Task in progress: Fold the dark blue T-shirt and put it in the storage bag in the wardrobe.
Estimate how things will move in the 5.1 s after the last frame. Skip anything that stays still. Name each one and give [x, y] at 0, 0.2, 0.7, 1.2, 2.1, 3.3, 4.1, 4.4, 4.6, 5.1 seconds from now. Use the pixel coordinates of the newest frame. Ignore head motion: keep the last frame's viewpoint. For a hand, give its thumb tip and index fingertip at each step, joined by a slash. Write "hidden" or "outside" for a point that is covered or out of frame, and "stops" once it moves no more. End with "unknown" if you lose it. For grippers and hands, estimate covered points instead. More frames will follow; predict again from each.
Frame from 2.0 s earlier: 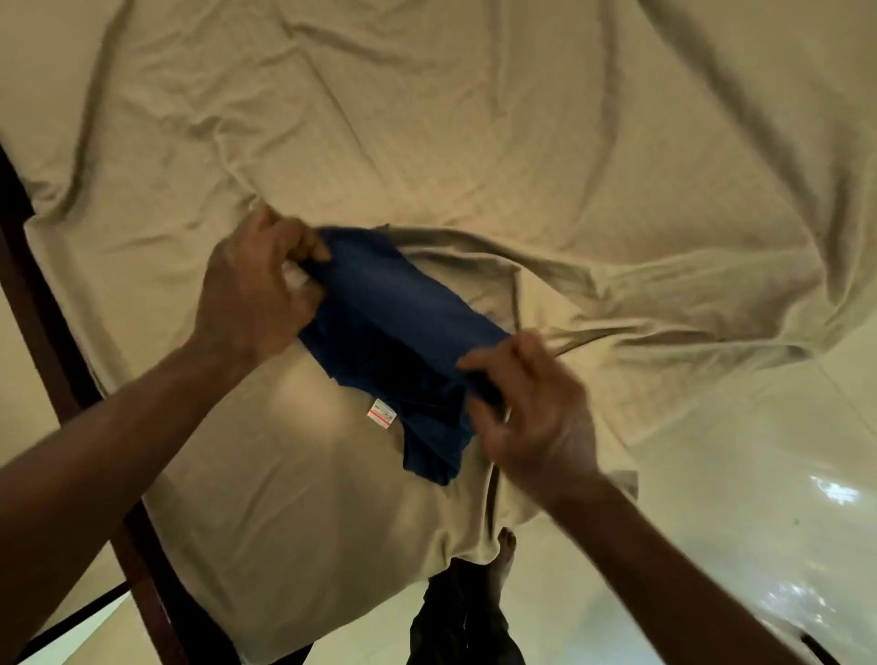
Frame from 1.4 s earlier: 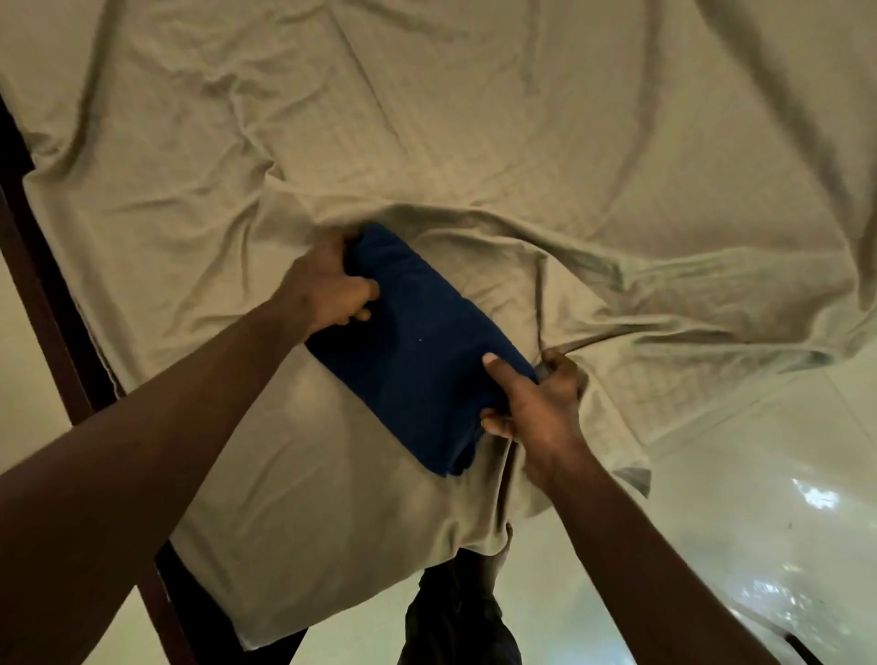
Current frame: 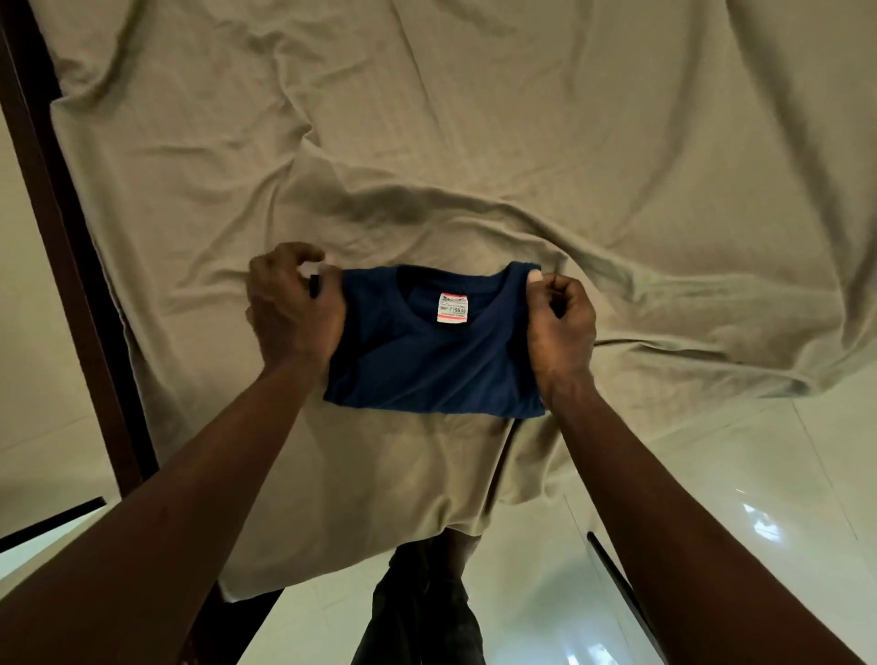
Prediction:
dark blue T-shirt: [433, 346] [439, 347] [424, 338] [135, 454] hidden hidden hidden hidden hidden hidden
left hand: [335, 259]/[324, 260] [389, 271]/[371, 267] [350, 314]/[324, 333] outside unknown
right hand: [539, 272]/[535, 285] [528, 285]/[536, 279] [528, 312]/[529, 348] [594, 66]/[462, 253] unknown

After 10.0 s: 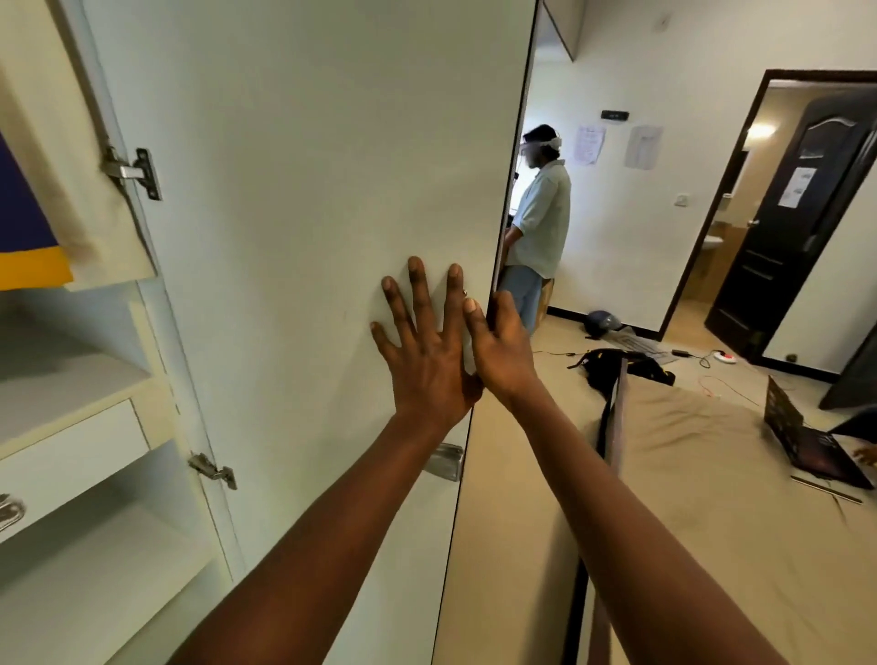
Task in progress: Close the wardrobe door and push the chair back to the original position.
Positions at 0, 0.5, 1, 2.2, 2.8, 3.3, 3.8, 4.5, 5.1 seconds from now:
right pale wood wardrobe door: [336, 315] [59, 421] outside [46, 531] hidden hidden hidden hidden hidden
left hand: [499, 358]/[442, 272] [24, 617]/outside outside outside/[274, 603] outside unknown
right hand: [468, 297]/[475, 310] outside outside outside/[323, 632] unknown

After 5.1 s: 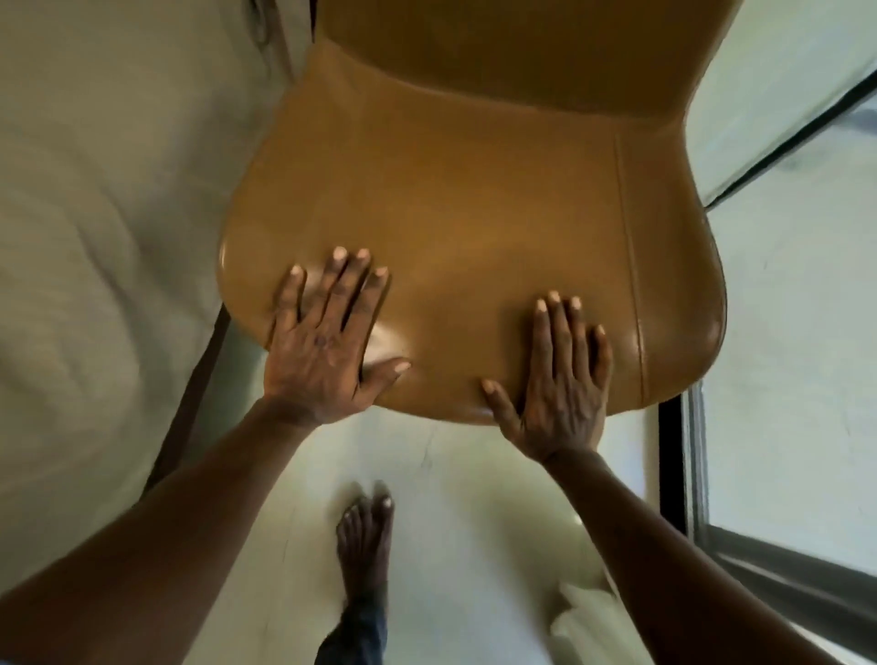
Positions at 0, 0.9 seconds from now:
brown leather chair: [477, 226] outside
left hand: [400, 348]/[367, 261] [493, 16]/outside
right hand: [494, 371]/[554, 304] [551, 44]/outside

